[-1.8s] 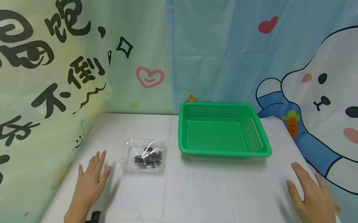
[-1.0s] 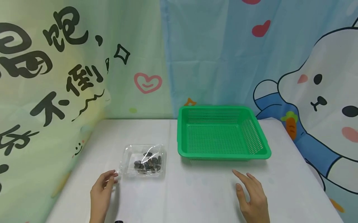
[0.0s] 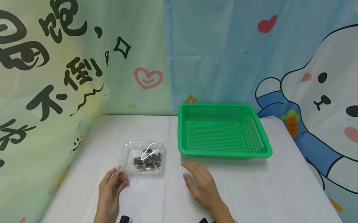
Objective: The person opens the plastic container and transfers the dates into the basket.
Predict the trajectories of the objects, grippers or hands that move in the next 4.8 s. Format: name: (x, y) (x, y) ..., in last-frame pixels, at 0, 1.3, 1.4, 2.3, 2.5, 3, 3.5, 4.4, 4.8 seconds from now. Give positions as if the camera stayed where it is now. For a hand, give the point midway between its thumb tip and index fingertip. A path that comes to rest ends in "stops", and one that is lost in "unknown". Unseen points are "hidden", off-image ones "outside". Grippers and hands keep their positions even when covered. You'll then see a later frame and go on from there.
right hand: (187, 167) (140, 165) (139, 166) (132, 168) (131, 171) (128, 171) (127, 173) (127, 168) (127, 168)

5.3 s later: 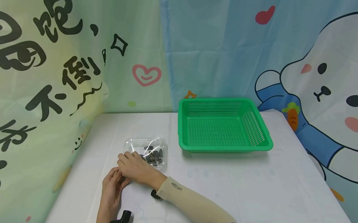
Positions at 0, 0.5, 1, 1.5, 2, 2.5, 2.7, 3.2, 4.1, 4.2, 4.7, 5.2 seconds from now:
right hand: (128, 165) (127, 163) (127, 165) (135, 166) (148, 163) (156, 164) (160, 163) (165, 162) (167, 162) (167, 162) (165, 159) (164, 158)

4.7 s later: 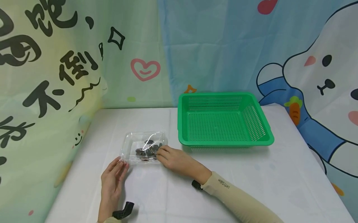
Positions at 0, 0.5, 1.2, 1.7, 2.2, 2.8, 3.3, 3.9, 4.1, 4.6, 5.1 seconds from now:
right hand: (165, 154) (164, 153) (163, 147) (163, 129) (164, 117) (166, 118) (168, 122) (170, 125) (170, 125) (170, 126) (170, 129)

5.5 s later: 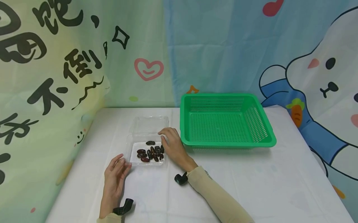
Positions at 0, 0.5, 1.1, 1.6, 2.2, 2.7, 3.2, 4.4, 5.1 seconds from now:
small bunch of dark dates: (153, 152) (153, 152) (151, 152) (151, 152) (150, 151) (150, 149) (148, 144) (166, 115) (187, 107)
right hand: (165, 134) (155, 144) (153, 151) (153, 153) (153, 152) (153, 150) (149, 145) (174, 111) (192, 103)

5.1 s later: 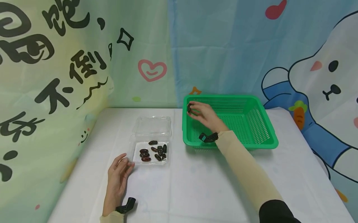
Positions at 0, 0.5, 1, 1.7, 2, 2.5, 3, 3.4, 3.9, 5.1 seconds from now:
small bunch of dark dates: (190, 108) (193, 112) (195, 116) stops
right hand: (195, 104) (196, 107) (196, 111) (196, 114) (196, 114) (198, 114) (196, 106) (189, 107) (176, 120) (162, 146)

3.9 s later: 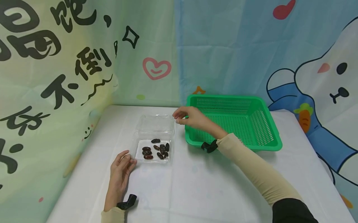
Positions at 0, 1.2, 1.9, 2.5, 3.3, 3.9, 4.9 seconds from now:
small bunch of dark dates: (163, 149) (163, 149) (162, 148) (161, 149) (162, 150) (160, 144) (175, 109)
right hand: (179, 119) (165, 145) (167, 148) (167, 149) (167, 150) (166, 146) (181, 112)

